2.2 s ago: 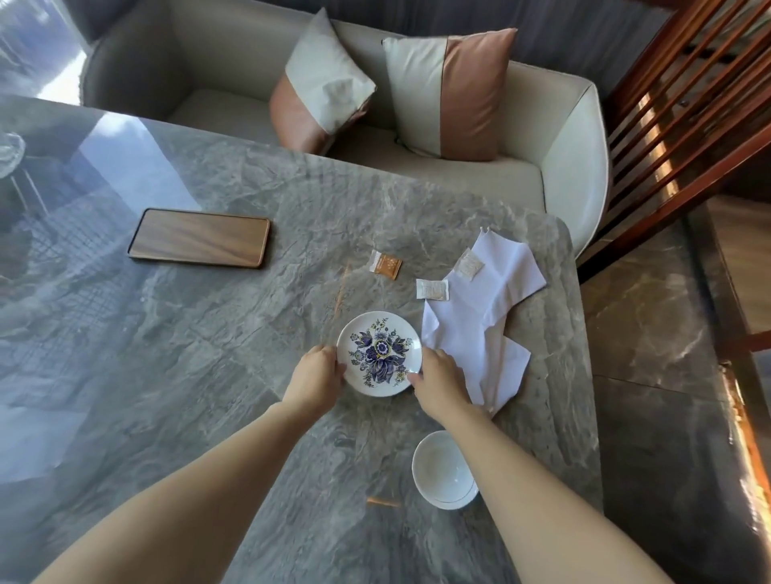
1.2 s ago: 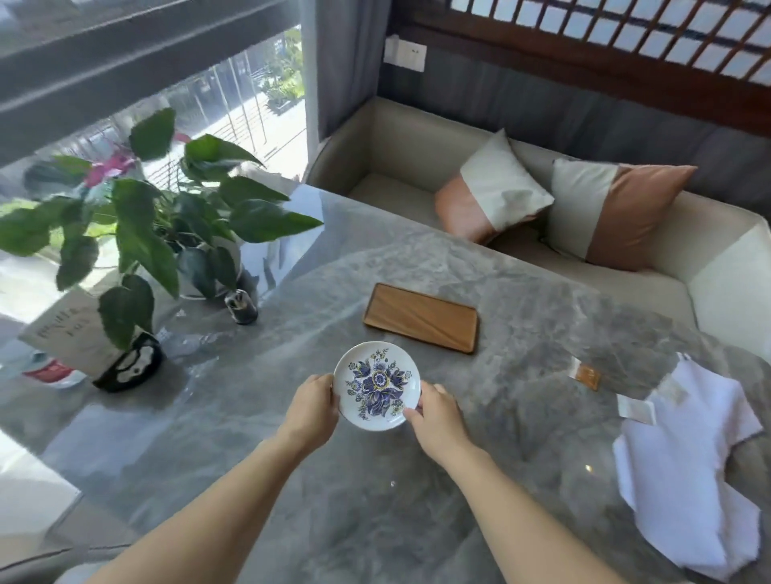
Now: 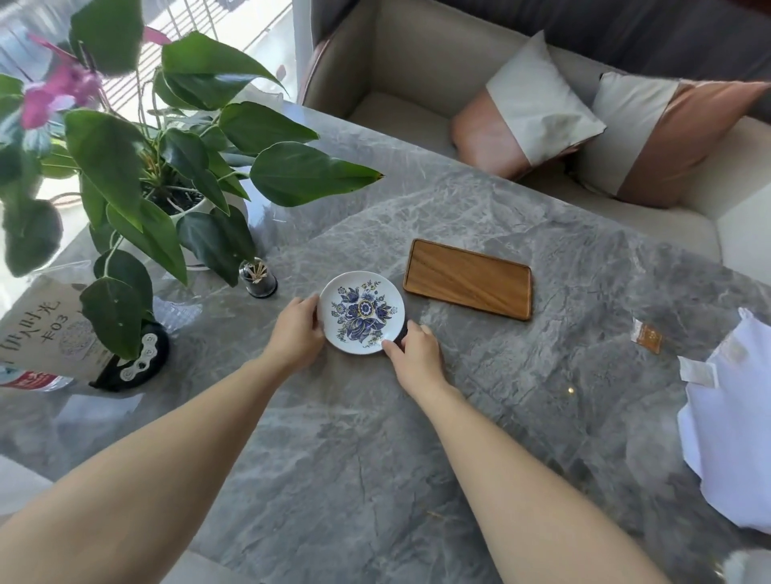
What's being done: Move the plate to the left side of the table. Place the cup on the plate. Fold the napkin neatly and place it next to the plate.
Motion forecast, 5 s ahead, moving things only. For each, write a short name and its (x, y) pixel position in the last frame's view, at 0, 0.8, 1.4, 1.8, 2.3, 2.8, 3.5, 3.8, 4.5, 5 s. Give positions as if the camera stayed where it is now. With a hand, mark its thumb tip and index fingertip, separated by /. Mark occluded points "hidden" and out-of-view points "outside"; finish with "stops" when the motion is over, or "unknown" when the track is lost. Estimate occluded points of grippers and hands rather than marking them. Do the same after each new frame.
white teacup with gold handle: (749, 570) (749, 570) outside (755, 582) (625, 476) (450, 356) (362, 306) stops
left hand: (316, 324)/(320, 317) (536, 482)/(491, 422) (588, 536)/(544, 464) (589, 538)/(545, 464) (512, 475)/(473, 434) (356, 403)/(309, 369) (353, 405)/(308, 370) (353, 405)/(309, 370) (353, 395)/(319, 375) (528, 448)/(490, 404)
right hand: (385, 343)/(402, 342) (600, 508)/(630, 468) outside outside (612, 528)/(655, 464) (429, 396)/(476, 341) (336, 337)/(388, 289) (335, 335)/(386, 285) (417, 362)/(462, 324) (604, 439)/(624, 421)

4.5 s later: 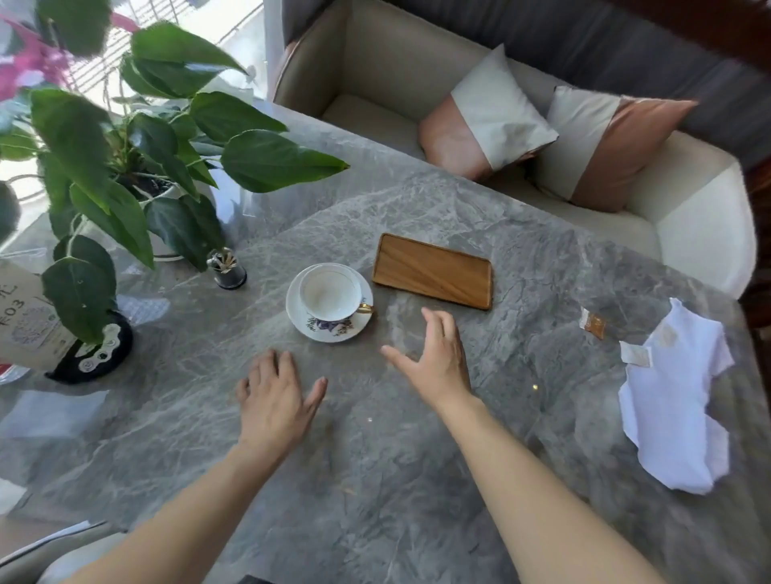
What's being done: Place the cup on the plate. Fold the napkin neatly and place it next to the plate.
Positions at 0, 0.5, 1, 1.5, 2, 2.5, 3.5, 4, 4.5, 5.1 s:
white cloth napkin: (676, 397) (676, 397) (676, 397) (686, 397) (742, 413) outside outside (580, 468) (535, 484) (520, 447)
left hand: (322, 381)/(288, 364) (486, 424)/(453, 386) (634, 461)/(633, 419) (640, 449)/(634, 447) (708, 382)/(695, 392) outside (754, 160)/outside (433, 491)/(413, 495) (419, 430)/(417, 454) (428, 352)/(428, 359)
right hand: (383, 346)/(425, 311) (553, 413)/(572, 397) (658, 482)/(663, 466) (709, 483)/(708, 482) outside outside outside (723, 534)/(708, 537) (664, 505)/(659, 516) (636, 431)/(637, 444)

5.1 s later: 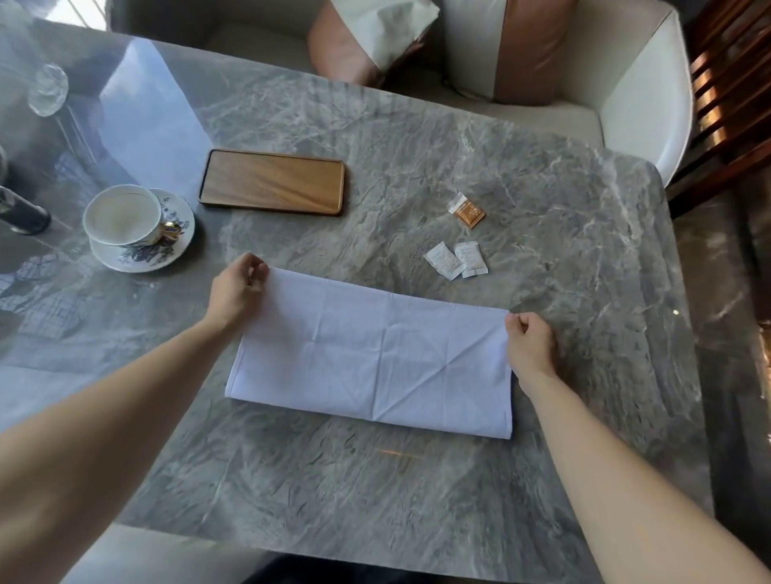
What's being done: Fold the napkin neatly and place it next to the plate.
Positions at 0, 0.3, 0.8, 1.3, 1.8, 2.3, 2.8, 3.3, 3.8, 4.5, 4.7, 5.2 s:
white cloth napkin: (378, 353) (377, 352) (377, 349) (374, 353) (374, 353) (380, 353) (351, 339) (319, 349) (315, 350) (317, 350) stops
left hand: (261, 267)/(264, 276) (262, 269)/(263, 275) (324, 321)/(299, 286) (320, 365)/(293, 324) (370, 352)/(359, 307) (403, 354)/(386, 311) (366, 273)/(353, 288) (264, 292)/(263, 306) (254, 292)/(254, 303) (300, 370)/(284, 325) (299, 370)/(283, 325) (284, 306)/(275, 282)
right hand: (512, 318)/(510, 330) (509, 314)/(507, 329) (444, 351)/(461, 327) (440, 379)/(474, 348) (485, 403)/(515, 414) (522, 371)/(524, 385) (358, 365)/(350, 345) (274, 392)/(269, 379) (255, 406)/(259, 389) (326, 389)/(352, 344) (351, 386)/(377, 339) (373, 298)/(384, 279)

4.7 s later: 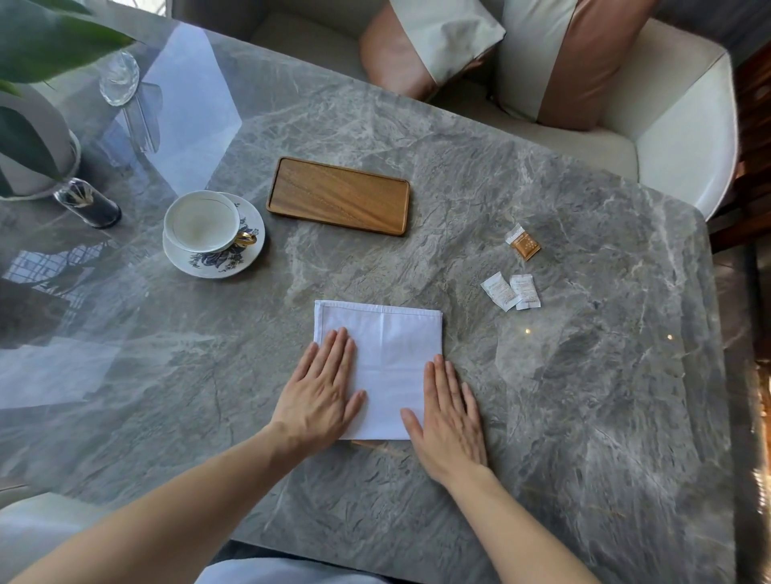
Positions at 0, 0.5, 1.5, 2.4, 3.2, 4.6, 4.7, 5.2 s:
white cloth napkin: (377, 371) (378, 373) (386, 394) (387, 402) (389, 389) (344, 374) (344, 374) (350, 375)
left hand: (360, 389)/(345, 342) (346, 324)/(338, 298) (336, 381)/(345, 371) (382, 422)/(377, 372) (394, 414)/(387, 351) (338, 380)/(330, 337) (335, 379)/(324, 338) (329, 380)/(325, 337)
right hand: (408, 409)/(434, 364) (432, 323)/(441, 304) (455, 387)/(458, 377) (416, 412)/(420, 372) (426, 379)/(448, 370) (364, 374)/(368, 336) (360, 380)/(367, 335) (363, 383)/(392, 377)

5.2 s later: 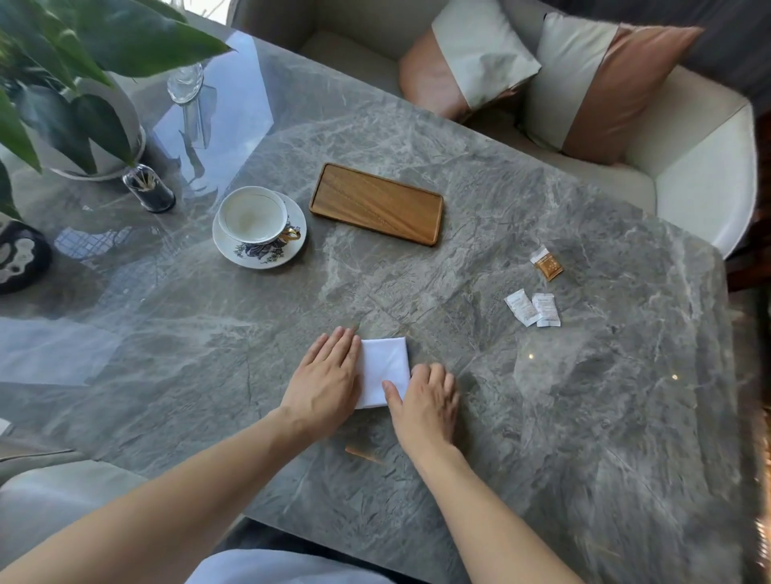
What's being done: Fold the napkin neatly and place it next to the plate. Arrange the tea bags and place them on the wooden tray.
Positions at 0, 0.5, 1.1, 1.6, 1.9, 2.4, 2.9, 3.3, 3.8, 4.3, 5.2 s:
white cloth napkin: (376, 372) (368, 382) (283, 357) (234, 302) (230, 295) (222, 291) stops
orange and white tea bag: (522, 307) (522, 307) (522, 307) (522, 307) (522, 307) (522, 307) (522, 307) (522, 307) (522, 307) (523, 311) (512, 325)
orange and white tea bag: (546, 309) (546, 309) (546, 309) (546, 309) (546, 309) (546, 309) (546, 309) (546, 309) (546, 309) (550, 317) (543, 332)
left hand: (356, 375)/(354, 334) (357, 337)/(344, 361) (250, 310)/(244, 343) (204, 278)/(209, 268) (198, 288)/(196, 263) (209, 308)/(208, 268) (305, 318)/(288, 274) (461, 339)/(436, 296) (531, 304)/(533, 282) (517, 308)/(516, 301) (515, 331)/(498, 320)
right hand: (387, 381)/(415, 378) (376, 371)/(390, 361) (309, 325)/(313, 343) (243, 315)/(275, 290) (241, 311)/(271, 285) (231, 329)/(261, 300) (348, 334)/(375, 301) (520, 346)/(539, 318) (563, 313)/(560, 296) (547, 318)/(559, 309) (542, 336)/(556, 329)

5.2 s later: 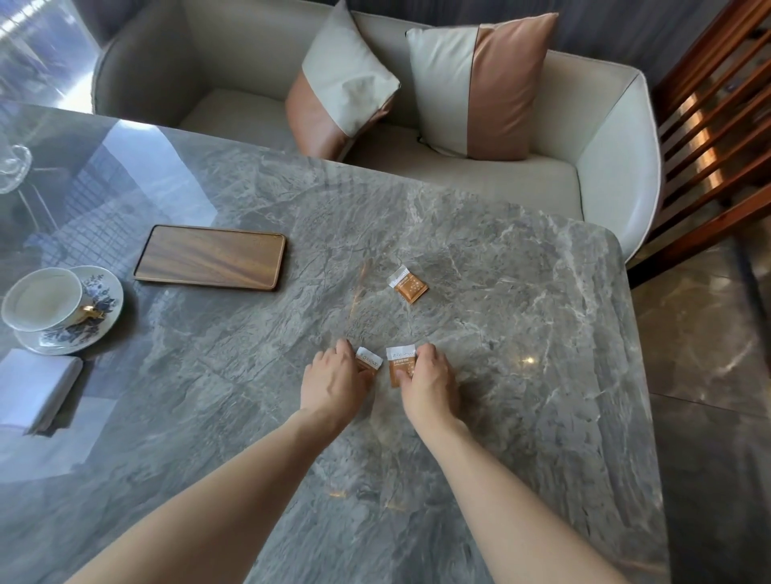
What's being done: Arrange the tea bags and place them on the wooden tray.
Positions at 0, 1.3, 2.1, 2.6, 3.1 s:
orange and white tea bag: (408, 284) (392, 293) (258, 319) (208, 257) (221, 256)
orange and white tea bag: (366, 362) (281, 339) (219, 312) (176, 243) (187, 242)
orange and white tea bag: (401, 364) (308, 343) (239, 313) (192, 250) (203, 249)
left hand: (367, 369)/(349, 360) (301, 347)/(299, 336) (249, 321)/(241, 311) (202, 255)/(193, 249) (209, 252)/(188, 250)
right hand: (400, 369)/(416, 357) (393, 298)/(396, 297) (287, 310)/(281, 320) (233, 274)/(281, 235) (231, 275)/(281, 236)

